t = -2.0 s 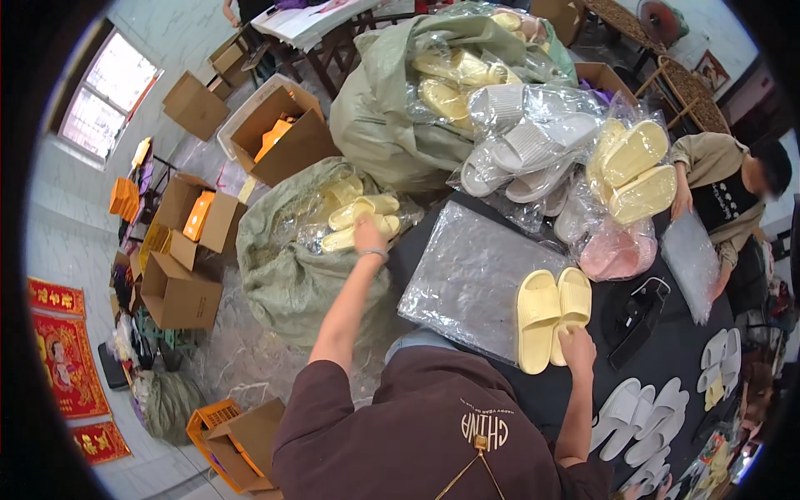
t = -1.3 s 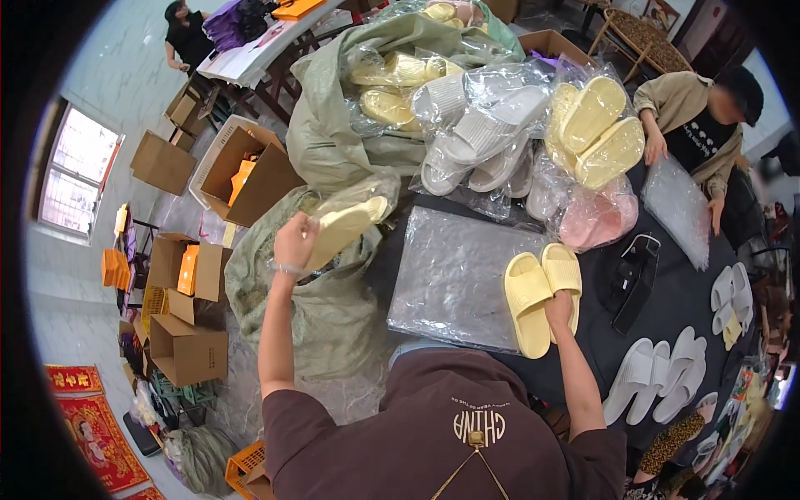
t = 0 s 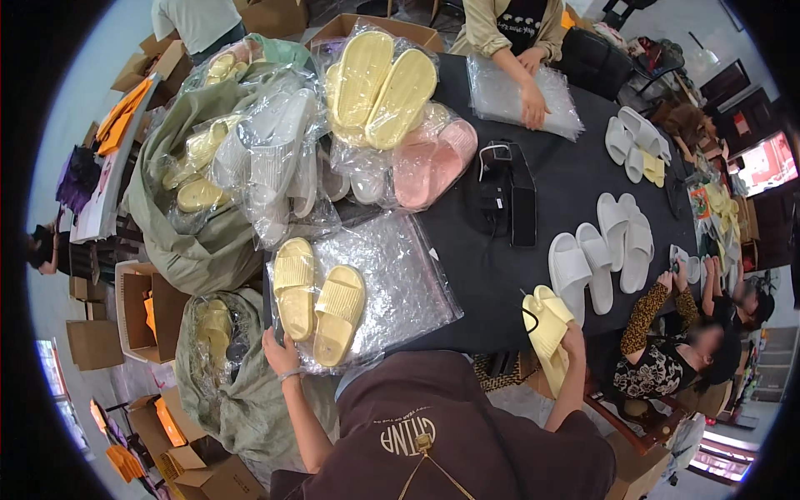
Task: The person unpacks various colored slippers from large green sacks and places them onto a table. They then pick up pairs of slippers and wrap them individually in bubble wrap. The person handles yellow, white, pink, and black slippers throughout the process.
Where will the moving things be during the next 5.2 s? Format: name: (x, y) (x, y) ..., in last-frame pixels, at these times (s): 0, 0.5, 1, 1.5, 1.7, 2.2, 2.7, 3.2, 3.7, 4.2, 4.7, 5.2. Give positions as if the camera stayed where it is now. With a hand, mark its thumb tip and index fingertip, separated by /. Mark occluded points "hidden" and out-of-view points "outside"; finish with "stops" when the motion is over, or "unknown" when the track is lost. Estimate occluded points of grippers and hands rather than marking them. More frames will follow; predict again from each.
pair of yellow slippers: (548, 335) (582, 288) (561, 303) stops
pair of yellow slippers: (318, 301) (320, 297) (318, 299) (324, 299) (336, 281) (330, 277) (342, 269) (330, 278) (371, 277) (443, 249) (362, 279) (351, 296)
clear plastic bag: (320, 304) (321, 301) (316, 306) (325, 303) (336, 290) (336, 282) (342, 277) (338, 277) (350, 287) (357, 288) (340, 299) (353, 292)
left hand: (286, 336)/(269, 327) (288, 329)/(270, 323) (281, 322)/(282, 325) (280, 319)/(286, 321) (287, 322)/(294, 324) (380, 359)/(384, 353) (303, 322)/(298, 320) (303, 320)/(302, 317) (322, 326)/(308, 307) (332, 321)/(315, 302) (274, 278)/(268, 273) (283, 254)/(282, 252)
right hand: (558, 326)/(557, 322) (590, 289)/(589, 289) (464, 293)/(457, 295) (359, 362)/(353, 323) (357, 306)/(371, 272) (377, 238)/(377, 225) (366, 281)/(349, 253) (336, 285)/(336, 277) (378, 281)/(366, 272) (450, 247)/(443, 241) (378, 265)/(369, 257) (358, 299)/(351, 292)

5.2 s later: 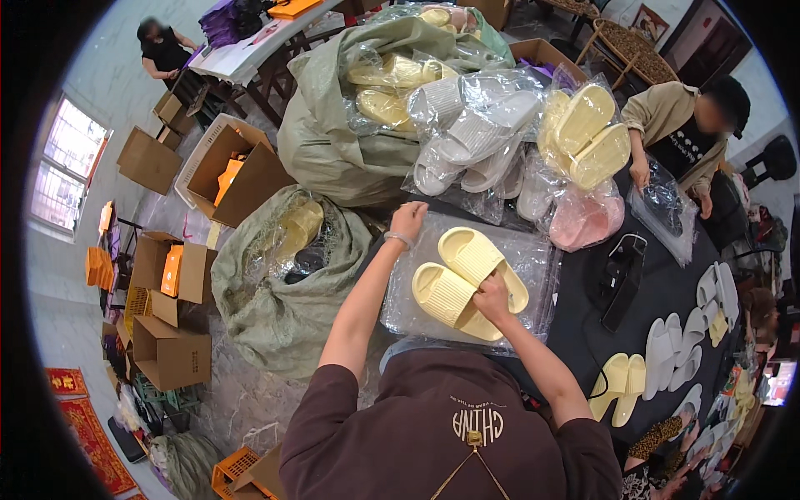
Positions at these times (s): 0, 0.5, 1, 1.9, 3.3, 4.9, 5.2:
pair of yellow slippers: (469, 282) (480, 286) (487, 286) (469, 276) (625, 409) hidden hidden
green woven sack: (291, 280) (291, 280) (291, 280) (291, 280) (291, 280) (301, 296) (298, 307)
left hand: (427, 209)/(423, 207) (422, 212)/(421, 212) (434, 274)/(432, 251) (414, 264)/(409, 267) (399, 286)/(382, 262) (372, 359)/(370, 355) (363, 385)/(372, 381)
right hand: (474, 288)/(471, 279) (482, 291)/(485, 288) (492, 289)/(496, 286) (478, 280)/(480, 279) (636, 410)/(632, 402) (460, 256)/(450, 249) (334, 274)/(341, 261)

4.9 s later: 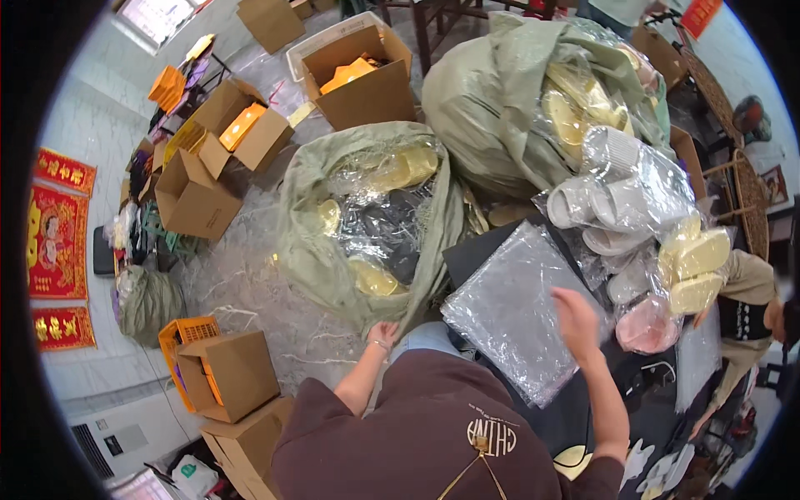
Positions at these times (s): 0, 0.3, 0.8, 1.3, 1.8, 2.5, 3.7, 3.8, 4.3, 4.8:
pair of yellow slippers: (398, 170) (398, 170) (398, 170) (398, 170) (398, 170) (398, 170) (398, 170) (398, 170) (365, 170) (363, 172)
clear plastic bag: (390, 174) (390, 174) (390, 174) (390, 174) (390, 174) (390, 174) (390, 174) (390, 174) (368, 181) (367, 191)
left hand: (400, 327)/(398, 321) (371, 341)/(382, 341) (414, 304)/(425, 304) (410, 323)/(399, 330) (328, 330)/(348, 335) (414, 323)/(418, 339) (264, 208)/(263, 214) (263, 207)/(257, 209) (331, 173)/(323, 183) (338, 177)/(334, 181)
right hand: (563, 307)/(559, 296) (423, 236)/(435, 227) (471, 206)/(461, 204) (454, 212)/(449, 201) (466, 262)/(472, 257) (457, 223)/(465, 232) (412, 154)/(403, 141) (412, 150)/(402, 135) (388, 150)/(402, 159) (381, 172)/(382, 169)

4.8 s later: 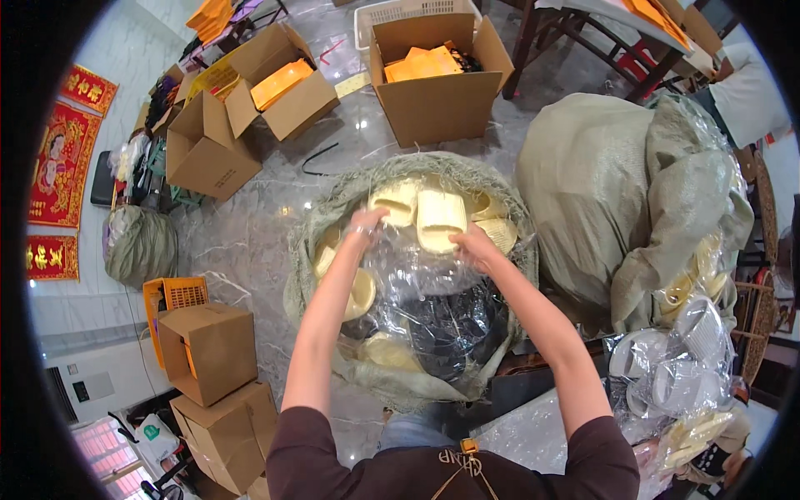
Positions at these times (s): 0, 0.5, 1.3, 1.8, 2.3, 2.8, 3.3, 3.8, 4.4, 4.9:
pair of yellow slippers: (419, 214) (473, 293) (568, 446) (548, 438) (551, 439) (551, 432) (548, 421) (549, 420) (576, 487) (583, 499)
clear plastic bag: (419, 242) (473, 321) (558, 447) (549, 429) (551, 432) (551, 429) (549, 427) (546, 426) (543, 425) (554, 443)
left hand: (386, 214)/(379, 215) (416, 363)/(416, 339) (605, 439)/(611, 433) (568, 377)/(549, 364) (575, 383)/(561, 379) (532, 391)/(527, 378) (523, 405)/(515, 398) (495, 412)/(491, 407) (483, 406)/(479, 401) (514, 432)/(538, 420)
right hand: (449, 238)/(449, 229) (534, 394)/(551, 344) (515, 480)/(515, 469) (564, 486)/(564, 481) (597, 466)/(593, 461) (562, 471)/(575, 463) (553, 451)/(560, 440) (552, 444)/(564, 435) outside/(584, 498) outside

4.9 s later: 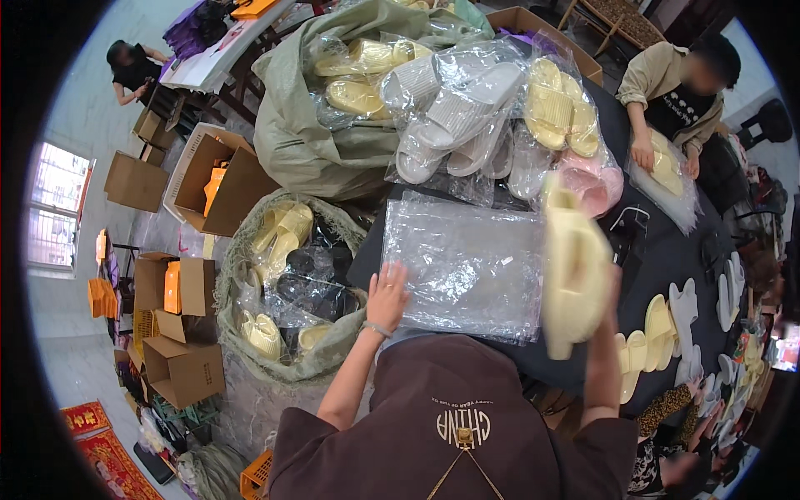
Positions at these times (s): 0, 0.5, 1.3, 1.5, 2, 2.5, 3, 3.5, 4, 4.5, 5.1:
pair of yellow slippers: (576, 269) (496, 257) (510, 263) (511, 263) (458, 279) (540, 289) (550, 287) (559, 284) (557, 280) (471, 279) (620, 287)
left hand: (407, 294)/(401, 268) (432, 309)/(408, 261) (390, 198)/(398, 202) (396, 203)/(387, 197) (411, 275)/(399, 249) (416, 269)/(388, 239) (411, 244)/(386, 228) (420, 243)/(393, 236) (400, 248)/(373, 247) (407, 251)/(401, 249) (428, 270)/(418, 243)
right hand: (587, 260)/(575, 255) (491, 261)/(499, 257) (512, 266)/(520, 255) (513, 265)/(521, 254) (456, 290)/(454, 279) (544, 286)/(549, 278) (562, 286)/(559, 283) (564, 282)/(560, 272) (565, 272)/(556, 264) (473, 290)/(475, 287) (629, 291)/(636, 277)

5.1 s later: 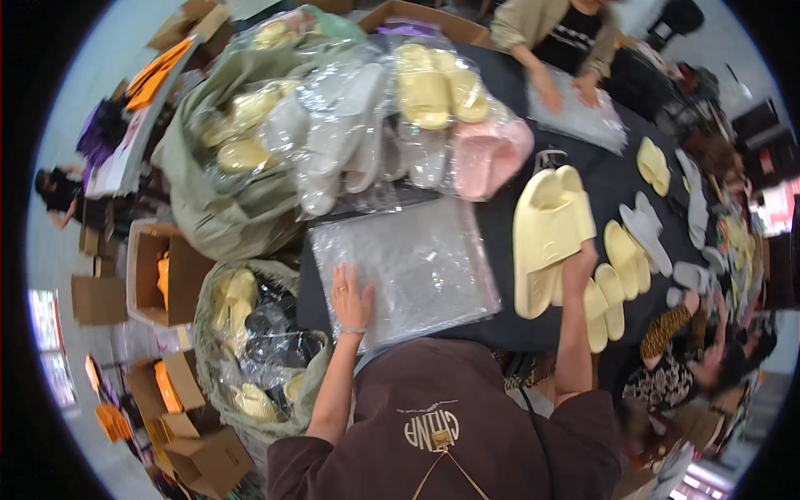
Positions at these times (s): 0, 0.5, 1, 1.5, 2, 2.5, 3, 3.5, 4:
pair of yellow slippers: (552, 240) (617, 261) (607, 284) stops
bagged pair of black slippers: (281, 340) (281, 340) (281, 340) (281, 340) (273, 338) (216, 326) (373, 289) (398, 275) (398, 277)
left hand: (367, 289)/(346, 267) (389, 294)/(377, 271) (371, 292)/(353, 275) (315, 346)/(323, 352) (275, 348)/(278, 351) (233, 379)/(212, 364) (319, 294)/(323, 275) (337, 235)/(330, 236) (329, 247)/(328, 250)
right hand: (570, 238)/(573, 222) (649, 274)/(657, 267) (411, 276)/(394, 269) (394, 286)/(378, 271) (393, 284)/(378, 269) (392, 277)/(380, 261) (443, 239)/(427, 223) (487, 262)/(488, 243) (458, 234)/(458, 233)

